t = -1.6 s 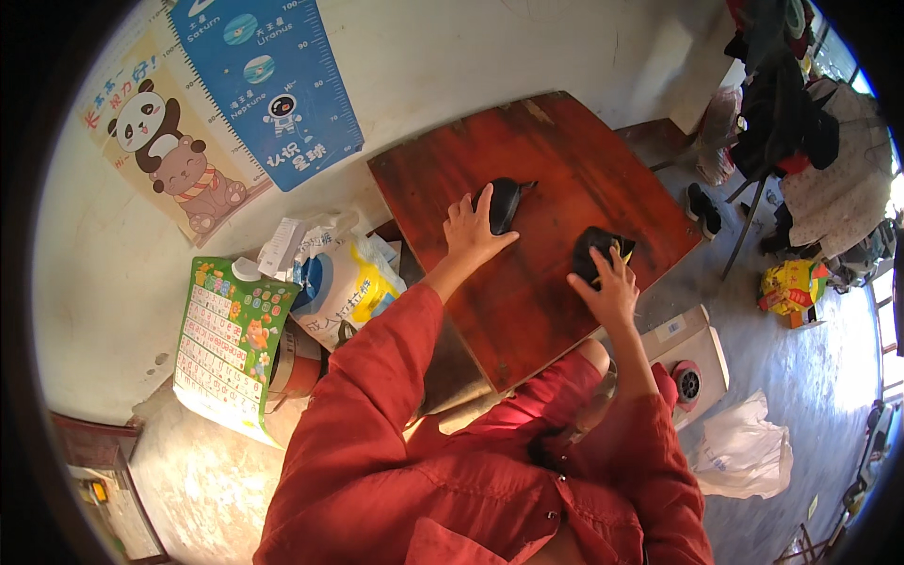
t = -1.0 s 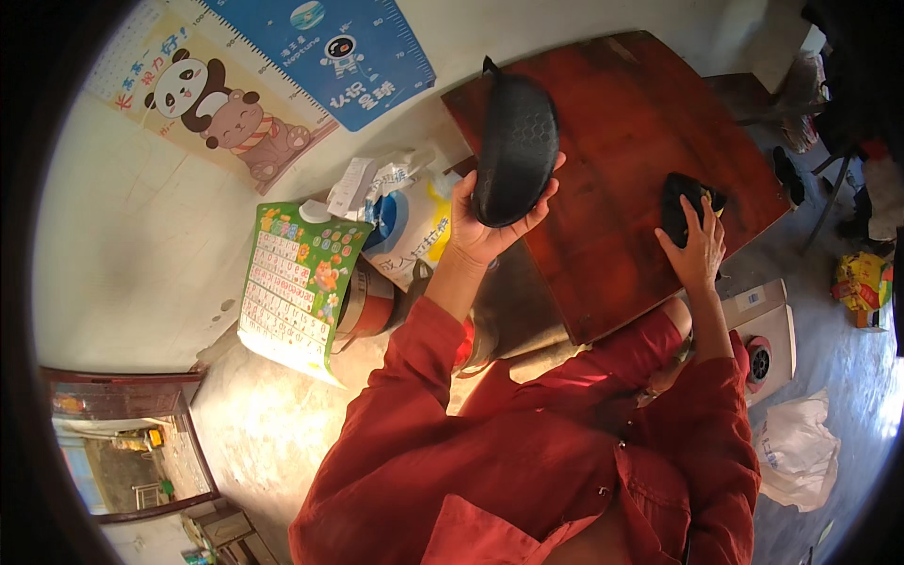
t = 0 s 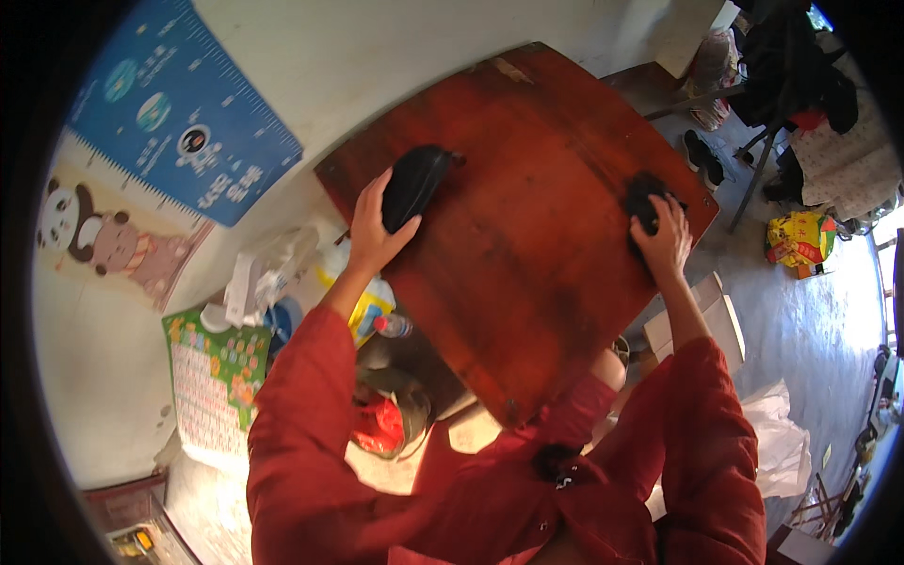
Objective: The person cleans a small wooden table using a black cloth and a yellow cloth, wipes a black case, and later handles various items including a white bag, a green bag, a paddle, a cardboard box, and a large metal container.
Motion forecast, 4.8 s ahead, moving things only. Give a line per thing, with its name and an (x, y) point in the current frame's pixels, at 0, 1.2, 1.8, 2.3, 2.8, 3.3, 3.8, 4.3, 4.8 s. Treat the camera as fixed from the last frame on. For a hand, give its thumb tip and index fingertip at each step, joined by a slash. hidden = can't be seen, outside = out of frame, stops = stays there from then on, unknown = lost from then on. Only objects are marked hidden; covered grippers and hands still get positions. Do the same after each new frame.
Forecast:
black zippered glasses case: (414, 186) (412, 185) (398, 174) (443, 274) (437, 248) (462, 285) stops
black and yellow cloth: (650, 202) (581, 78) (490, 325) (590, 282) (498, 332) (525, 364) stops
white plastic bag: (771, 444) (771, 444) (771, 444) (771, 444) (771, 444) (771, 444) (771, 444) (728, 422) (727, 443)
left hand: (414, 216)/(389, 170) (413, 218)/(383, 169) (404, 203)/(378, 163) (444, 309)/(422, 262) (441, 274)/(400, 234) (510, 364)/(501, 321) (584, 424)/(606, 397) (539, 393)/(549, 365) (543, 384)/(552, 355)
right hand: (637, 220)/(653, 195) (575, 89)/(587, 72) (485, 379)/(487, 350) (565, 319)/(587, 297) (461, 375)/(472, 338) (695, 378)/(711, 369) (686, 455)/(719, 487) (703, 426)/(704, 426) (703, 448)/(697, 458)

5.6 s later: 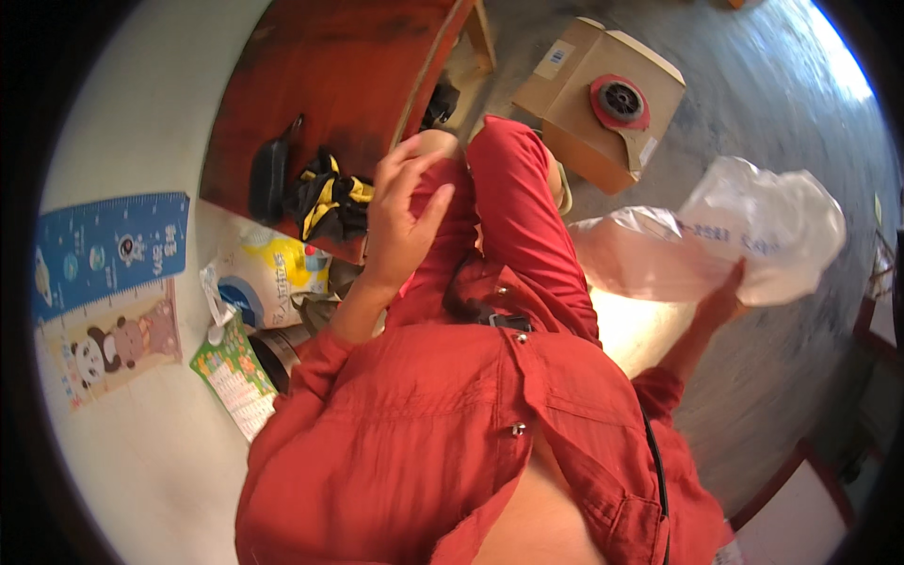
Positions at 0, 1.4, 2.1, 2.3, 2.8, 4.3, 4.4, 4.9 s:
white plastic bag: (720, 243) (126, 119) (156, 136) (133, 151) (100, 200) (171, 122) stops
red table tennis paddle with a wheel on it: (620, 103) (620, 103) (620, 103) (620, 103) (620, 103) (620, 103) (632, 115) (649, 127)
left hand: (457, 189)/(452, 155) (198, 187)/(202, 143) (236, 185)/(246, 154) (233, 185)/(240, 165) unknown

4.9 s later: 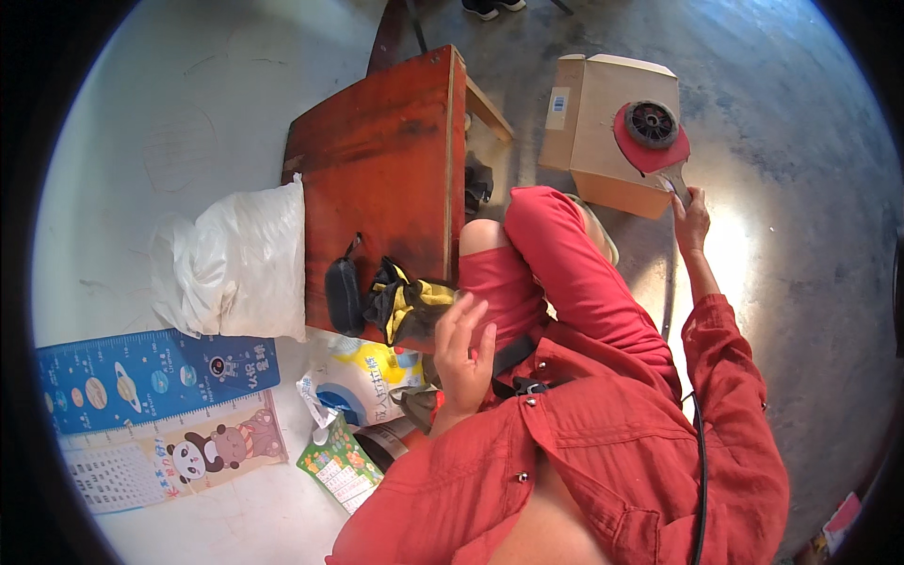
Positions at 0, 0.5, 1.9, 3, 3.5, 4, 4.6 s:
green tote bag with red contents: (461, 390) (461, 390) (461, 390) (464, 386) (253, 435) (240, 134) (261, 134)
red table tennis paddle with a wheel on it: (651, 137) (631, 144) (450, 96) (438, 134) (436, 136) (421, 134) (409, 127)
left hand: (492, 326)/(483, 304) (562, 249)/(558, 212) (433, 408)/(422, 405) (455, 406)/(454, 410) (210, 486)/(201, 469) (166, 154)/(168, 154) (229, 136)/(194, 144)
right hand: (673, 192)/(687, 189) (677, 211)/(689, 203) (522, 108)/(541, 93) (508, 147)/(523, 133) (501, 160)/(515, 147) (512, 168)/(522, 152) (504, 171)/(515, 155)

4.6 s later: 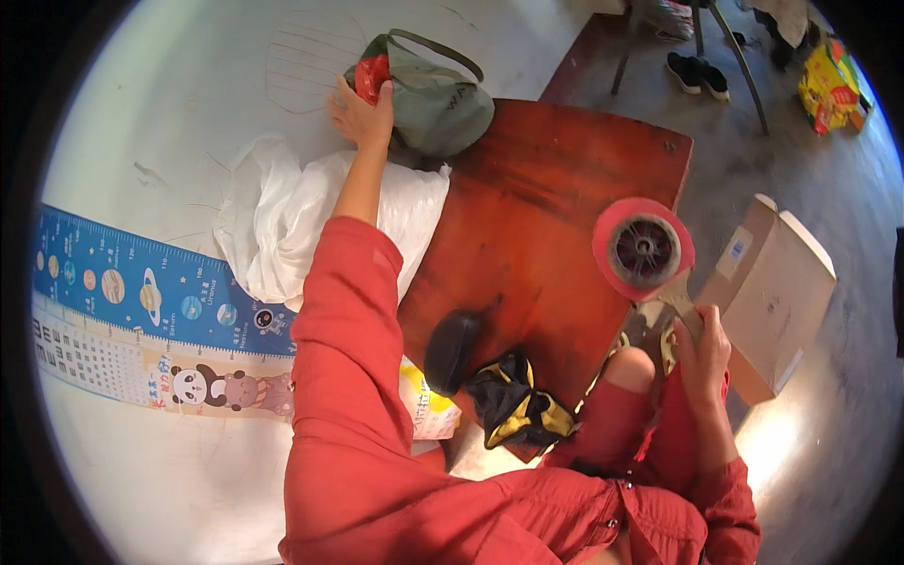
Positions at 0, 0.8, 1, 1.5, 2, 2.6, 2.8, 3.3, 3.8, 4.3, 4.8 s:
black zippered glasses case: (451, 352) (459, 333) (448, 327) (495, 200) (523, 102) (516, 110) (513, 113) (506, 120) stops
black and yellow cloth: (517, 403) (517, 403) (517, 403) (517, 403) (517, 403) (517, 403) (517, 403) (526, 420) (480, 449) (532, 456) (512, 432)
red table tennis paddle with a wheel on it: (643, 250) (651, 250) (647, 253) (654, 255) (650, 261) (649, 250) (637, 258) (603, 261) (517, 298) (450, 345) (435, 342)
left hand: (389, 87)/(340, 74) (480, 352)/(431, 318) (468, 343)/(417, 317) (511, 223)/(457, 177) (537, 121)/(495, 106) (498, 248)/(492, 221) (520, 416)/(501, 348) (533, 442)/(528, 414) (487, 463)/(469, 438) (536, 473)/(527, 449) (517, 449)/(504, 422)
right hand: (679, 323)/(695, 312) (692, 306)/(710, 295) (691, 308)/(709, 296) (693, 320)/(711, 311) (689, 339)/(708, 325) (694, 318)/(711, 309) (687, 318)/(705, 307) (663, 312)/(680, 296) (569, 338)/(590, 321) (495, 376)/(510, 361) (490, 363)/(499, 342)

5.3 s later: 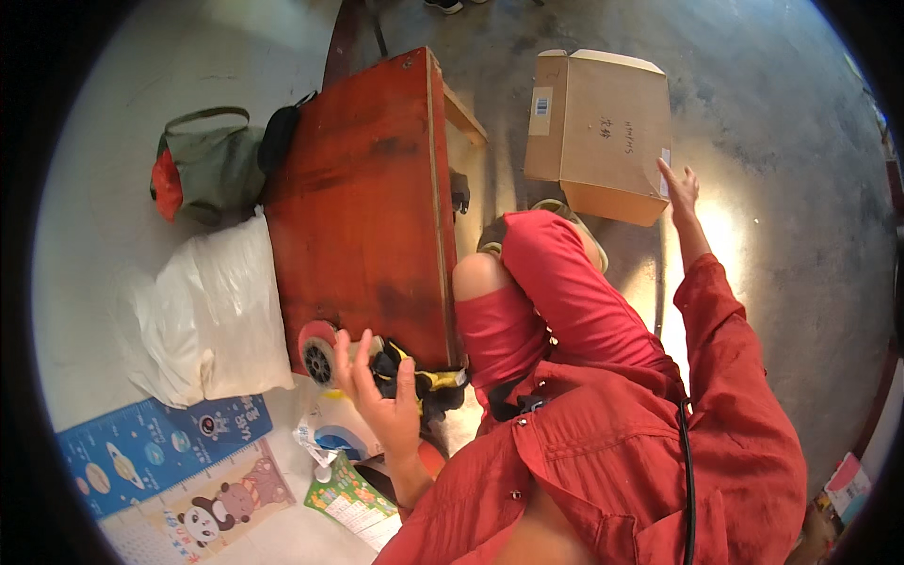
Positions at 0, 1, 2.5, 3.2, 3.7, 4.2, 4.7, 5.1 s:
brown cardboard box: (600, 134) (816, 166) (685, 135) (395, 250) (361, 255) (397, 196) (386, 202) (381, 191)
left hand: (412, 363)/(375, 339) (508, 361)/(496, 334) (401, 171)/(443, 125) (371, 371)/(377, 323) (410, 310)/(407, 282) (492, 348)/(481, 318) (319, 269)/(283, 273) (335, 262)/(289, 273)
right hand: (654, 160)/(678, 162) (838, 249)/(847, 247) (855, 223)/(826, 200) (450, 37)/(457, 68) (553, 178)/(552, 143) (501, 114)/(491, 105) (477, 157)/(466, 152) (457, 146)/(452, 141)

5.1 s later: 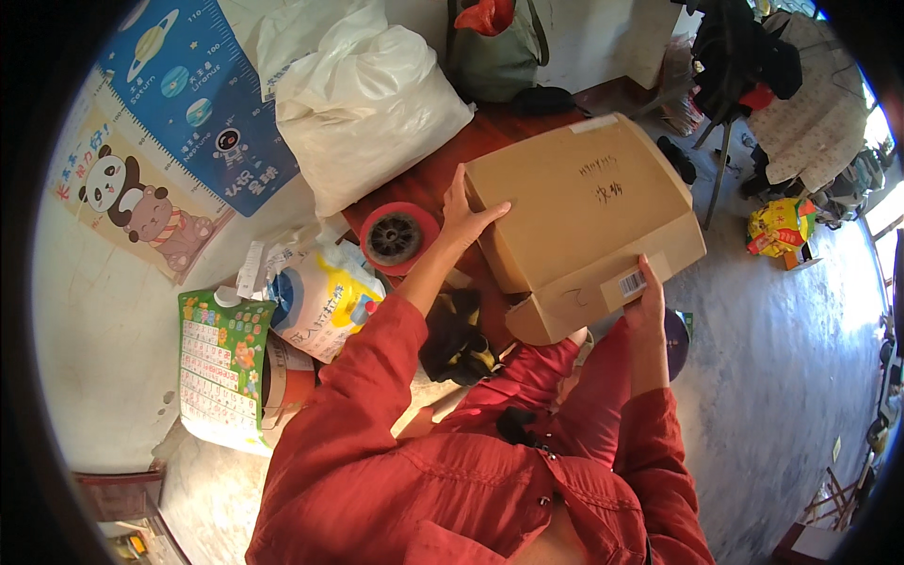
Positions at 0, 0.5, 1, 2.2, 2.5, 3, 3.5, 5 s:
black and yellow cloth: (458, 336) (458, 336) (458, 336) (558, 305) (638, 241) (607, 247) (509, 352) (457, 374)
brown cardboard box: (582, 219) (529, 161) (523, 173) (526, 159) stops
left hand: (505, 207)/(455, 165) (465, 178)/(407, 157) (444, 182)/(414, 159) (445, 281)/(430, 271) (446, 284)/(433, 273) (443, 288)/(431, 275) (444, 276)/(433, 262) (454, 281)/(442, 266)
right hand: (642, 256)/(636, 249) (596, 163)/(587, 159) (612, 196)/(602, 191) (541, 319)/(556, 291) (634, 231)/(657, 229) (594, 243)/(618, 232) (484, 356)/(502, 328) (455, 398)/(452, 368)

